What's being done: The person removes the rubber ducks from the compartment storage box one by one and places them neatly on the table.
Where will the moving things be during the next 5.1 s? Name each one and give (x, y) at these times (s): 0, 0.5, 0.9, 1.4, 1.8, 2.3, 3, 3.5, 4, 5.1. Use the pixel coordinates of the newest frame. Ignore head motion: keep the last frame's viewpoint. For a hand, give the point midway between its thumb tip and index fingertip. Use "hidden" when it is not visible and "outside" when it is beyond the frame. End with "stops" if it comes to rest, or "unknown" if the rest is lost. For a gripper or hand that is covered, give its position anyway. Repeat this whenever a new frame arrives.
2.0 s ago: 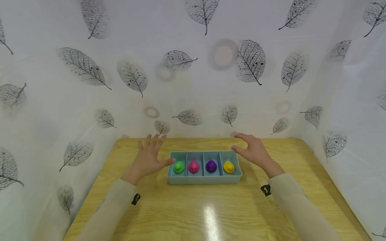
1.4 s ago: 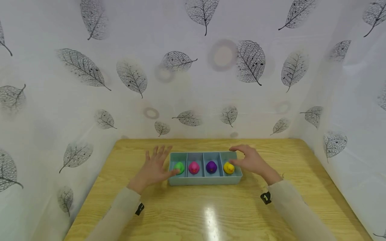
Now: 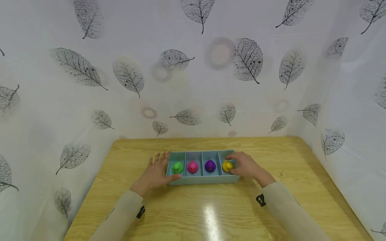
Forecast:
yellow rubber duck: (227, 166) (227, 166) (227, 166) (227, 166) (226, 163) (230, 156) (240, 152) (246, 153) (250, 157) (251, 161)
right hand: (227, 166) (227, 165) (226, 166) (226, 167) (226, 163) (229, 157) (239, 152) (246, 153) (250, 157) (251, 162)

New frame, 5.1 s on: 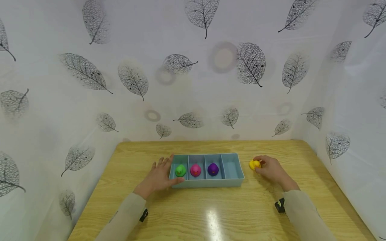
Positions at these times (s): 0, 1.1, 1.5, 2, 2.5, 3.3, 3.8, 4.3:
right hand: (254, 165) (247, 157) (239, 155) (229, 158) (220, 162) (215, 167) (214, 168) (212, 168)

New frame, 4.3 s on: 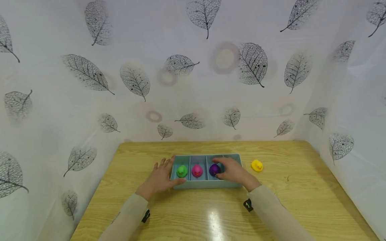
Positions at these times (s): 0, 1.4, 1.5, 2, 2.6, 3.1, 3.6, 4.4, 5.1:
purple rubber duck: (215, 170) (215, 171) (215, 171) (219, 164) (223, 158) (227, 154) (234, 151) (252, 151) (263, 154)
right hand: (214, 168) (213, 169) (214, 170) (218, 166) (221, 160) (225, 155) (233, 152) (251, 152) (263, 154)

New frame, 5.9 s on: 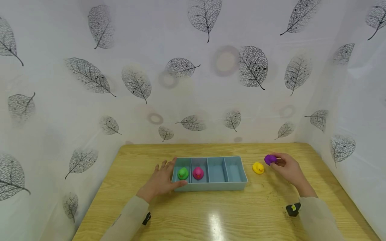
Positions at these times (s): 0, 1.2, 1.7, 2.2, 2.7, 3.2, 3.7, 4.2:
right hand: (270, 160) (270, 166) (270, 167) (270, 167) (268, 157) (253, 154) (236, 155) (222, 159)

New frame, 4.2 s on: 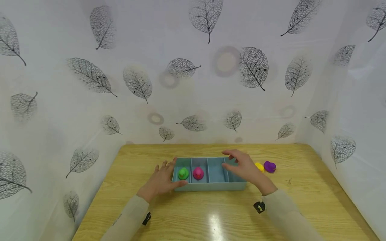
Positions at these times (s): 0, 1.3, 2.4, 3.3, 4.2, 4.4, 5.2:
pink rubber duck: (198, 173) (198, 173) (198, 173) (198, 174) (198, 173) (198, 173) (201, 165)
right hand: (222, 159) (204, 168) (201, 172) (198, 172) (197, 173) (197, 173) (200, 166)

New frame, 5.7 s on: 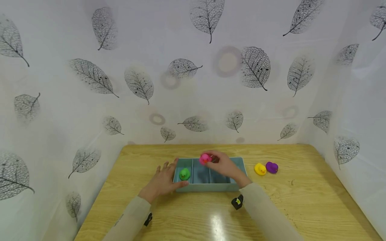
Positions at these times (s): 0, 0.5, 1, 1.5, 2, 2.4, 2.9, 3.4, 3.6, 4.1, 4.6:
pink rubber duck: (206, 159) (209, 158) (218, 153) (224, 152) (233, 150) (243, 149) (254, 150) (267, 151) (271, 152) (278, 155) (284, 159)
right hand: (203, 160) (206, 159) (215, 154) (223, 153) (233, 150) (243, 150) (254, 150) (267, 151) (271, 151) (277, 154) (284, 159)

